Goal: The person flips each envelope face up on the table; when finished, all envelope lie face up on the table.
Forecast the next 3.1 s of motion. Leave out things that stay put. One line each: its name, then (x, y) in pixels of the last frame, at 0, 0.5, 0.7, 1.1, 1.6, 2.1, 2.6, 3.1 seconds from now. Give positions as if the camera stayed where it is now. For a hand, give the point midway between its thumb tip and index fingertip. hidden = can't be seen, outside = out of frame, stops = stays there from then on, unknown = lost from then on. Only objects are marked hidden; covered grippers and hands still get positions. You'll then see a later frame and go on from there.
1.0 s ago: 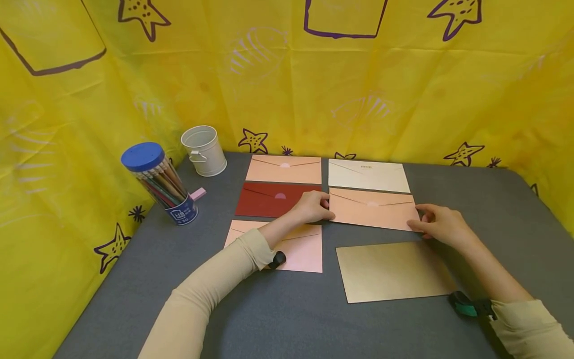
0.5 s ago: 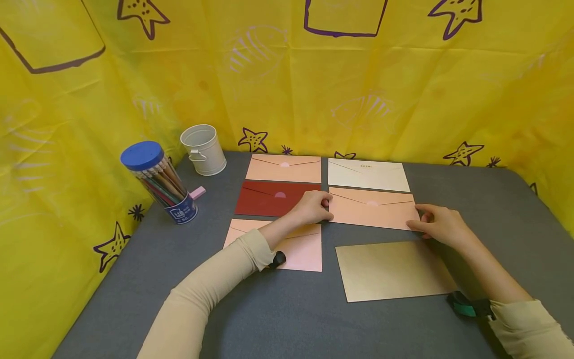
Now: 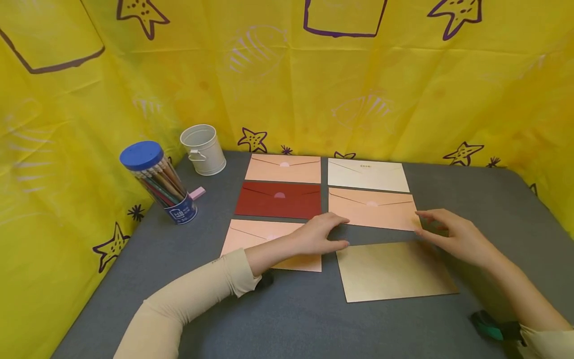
gold envelope: (394, 270) (394, 270) (394, 270) (393, 270) (395, 270) (404, 250) (399, 238) (394, 240)
left hand: (347, 234) (358, 281) (357, 286) (355, 285) (355, 287) (350, 257) (342, 237) (338, 232)
right hand: (417, 225) (414, 262) (416, 270) (416, 273) (415, 273) (419, 252) (427, 247) (433, 239)

